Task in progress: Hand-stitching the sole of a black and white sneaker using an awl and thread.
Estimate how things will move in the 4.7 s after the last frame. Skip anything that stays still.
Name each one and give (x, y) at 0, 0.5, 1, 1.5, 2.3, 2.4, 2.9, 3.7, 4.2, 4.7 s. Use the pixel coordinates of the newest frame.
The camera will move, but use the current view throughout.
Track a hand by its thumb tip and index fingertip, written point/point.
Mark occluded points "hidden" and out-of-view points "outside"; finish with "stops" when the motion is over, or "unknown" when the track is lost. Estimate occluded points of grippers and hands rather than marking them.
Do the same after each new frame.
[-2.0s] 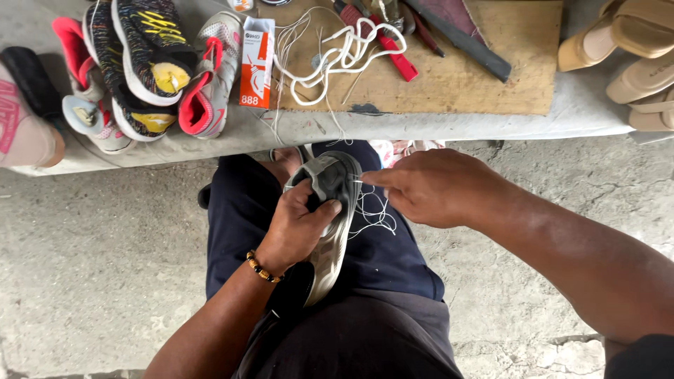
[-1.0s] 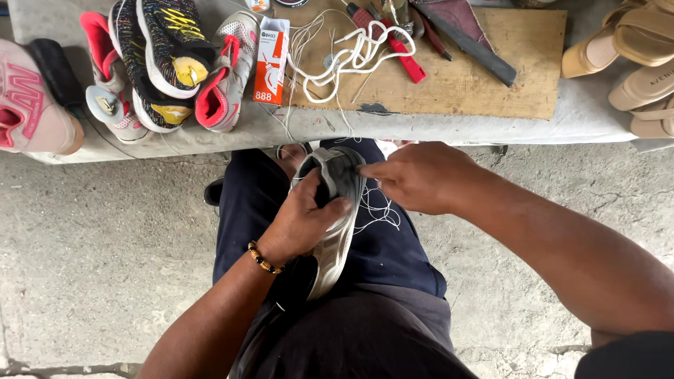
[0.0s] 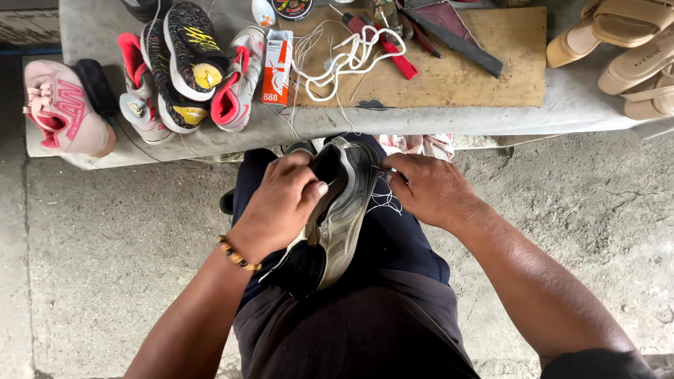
stitching awl: (386, 171) (387, 168) (390, 169) (387, 171) (392, 171) (394, 170) (407, 175) (410, 179) (423, 207) (419, 207)
thin white stitching thread: (383, 200) (384, 201) (387, 202) (382, 204) (379, 200) (381, 197) (385, 195) (386, 194) (388, 183) (452, 142)
left hand: (322, 185)/(312, 189) (339, 177)/(341, 174) (347, 186)/(354, 166) (338, 185)/(343, 179) (277, 184)/(290, 165) (300, 180)/(307, 156) (323, 183)/(327, 172) (323, 183)/(325, 178) (325, 182)/(325, 179) (320, 183)/(319, 184)
right hand: (393, 174)/(386, 165) (381, 165)/(385, 165) (376, 165)/(385, 169) (380, 176)/(389, 195) (380, 175)/(386, 178) (396, 172)/(390, 166) (398, 174)/(390, 166) (405, 177)/(396, 169) (420, 186)/(406, 183) unknown

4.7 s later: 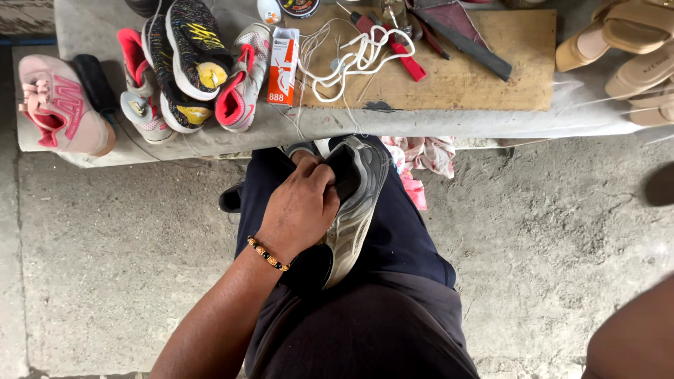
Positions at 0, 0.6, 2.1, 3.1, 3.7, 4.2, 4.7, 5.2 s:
stitching awl: (429, 215) (424, 217) (419, 198) (412, 203) (391, 180) (379, 174) (377, 170) (390, 181)
thin white stitching thread: (463, 148) (407, 172) (385, 169) (388, 172) (388, 172) (388, 172) (365, 174) (332, 178)
left hand: (328, 188)/(327, 188) (350, 187)/(352, 183) (354, 193)/(356, 180) (363, 199)/(366, 183) (365, 196)/(364, 180) (357, 193)/(357, 177) (361, 187)/(350, 170) (310, 184)/(317, 177)

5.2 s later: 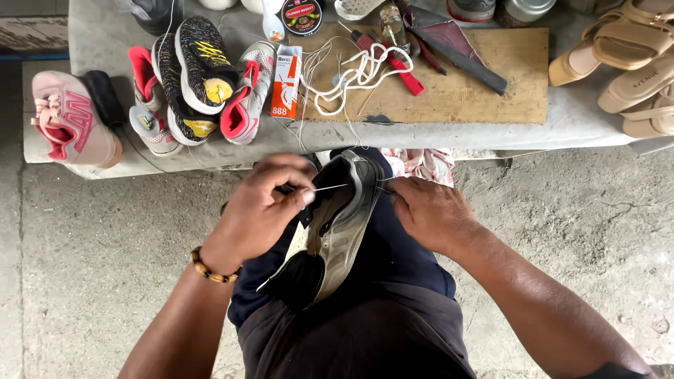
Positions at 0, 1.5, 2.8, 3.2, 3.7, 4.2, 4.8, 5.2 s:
stitching awl: (388, 191) (405, 194) (404, 196) (400, 188) (404, 198) (411, 200) (408, 209) (405, 205)
thin white stitching thread: (331, 187) (387, 181) (319, 192) (334, 199) (374, 183) (384, 186) (382, 188) (388, 193)
left hand: (309, 193)/(317, 186) (346, 197)/(351, 184) (286, 202)/(280, 205) (300, 212)/(283, 228) (338, 215)/(335, 203) (337, 214)/(334, 205) (341, 215)/(336, 203) (355, 220)/(344, 204)
right hand: (396, 197)/(389, 188) (385, 194)/(399, 198) (404, 194)/(391, 183) (401, 193)/(392, 183) (398, 194)/(388, 185) (406, 199)/(395, 191) (408, 205)/(392, 202) (407, 204)/(394, 197)

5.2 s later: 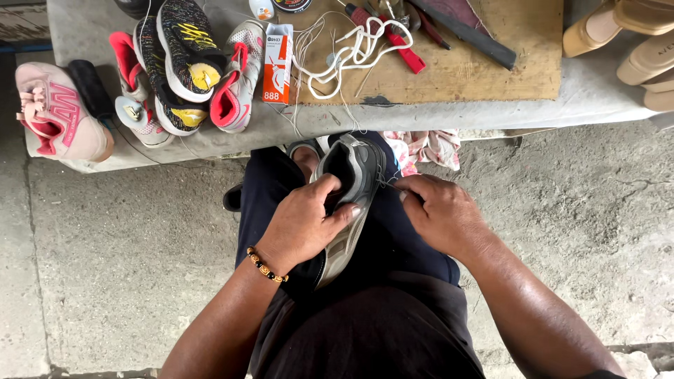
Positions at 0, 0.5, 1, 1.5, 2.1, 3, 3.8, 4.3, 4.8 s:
black and white sneaker: (342, 211) (343, 211) (343, 212) (344, 210) (341, 210) (333, 213) (336, 204) (328, 200) (321, 189)
stitching awl: (405, 192) (412, 185) (399, 190) (413, 185) (506, 222) (395, 168) (419, 163) (398, 185) (364, 138)
thin white stitching thread: (388, 180) (388, 173) (388, 172) (388, 174) (384, 159) (373, 158) (373, 139) (358, 140) (309, 161)
left hand: (353, 209)/(341, 193) (350, 208)/(340, 193) (352, 208)/(342, 195) (352, 209)/(342, 195) (353, 203)/(328, 198) (339, 194)/(333, 195) (332, 173)/(329, 182) (323, 165)/(322, 177) (294, 172)/(289, 183)
right hand: (407, 191)/(393, 184) (413, 186)/(400, 176) (405, 192)/(392, 191) (412, 185)/(402, 176) (571, 190)/(531, 174) (384, 168)/(386, 152) (406, 167)/(402, 138) (404, 127)/(395, 148) (335, 148)/(373, 145)

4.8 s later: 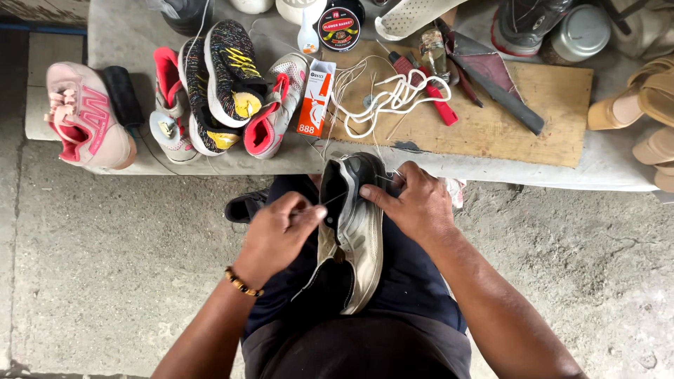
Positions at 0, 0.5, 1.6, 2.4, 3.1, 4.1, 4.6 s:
stitching awl: (392, 182) (419, 212) (402, 201) (383, 183) stops
thin white stitching thread: (335, 198) (312, 187) (381, 176) (381, 176) hidden (334, 195) (337, 191)
left hand: (320, 209)/(312, 217) (318, 204)/(301, 193) (359, 202)/(358, 188) (358, 201)/(359, 190) (362, 200)/(362, 186) (311, 198)/(312, 196) (315, 195)/(322, 196)
right hand: (363, 189)/(399, 189) (402, 174)/(410, 167) (404, 204)/(388, 184) (407, 190)/(389, 184) (391, 188)/(379, 183) (401, 187)/(389, 178) (393, 185)/(388, 181)

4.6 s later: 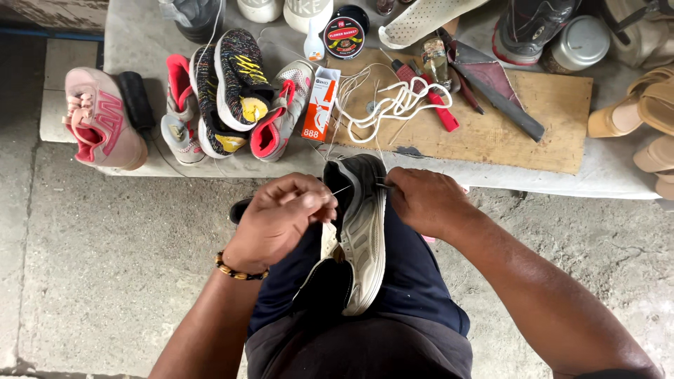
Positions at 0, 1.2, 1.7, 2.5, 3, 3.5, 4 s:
stitching awl: (385, 186) (443, 194) (396, 189) (415, 189) (409, 192) stops
thin white stitching thread: (339, 192) (400, 177) (308, 183) (390, 178) (391, 178) (340, 198) (340, 196)
left hand: (319, 195)/(325, 197) (338, 196)/(349, 176) (267, 185)/(273, 173) (351, 198)/(342, 174) (368, 203)/(354, 181) (336, 206)/(336, 187) (326, 202)/(326, 187)
right hand: (395, 187)/(390, 184) (428, 171)/(430, 186) (371, 198)/(390, 197) (407, 193)/(400, 184) (406, 193)/(397, 184) (407, 192)/(398, 184) (411, 196)/(401, 188)

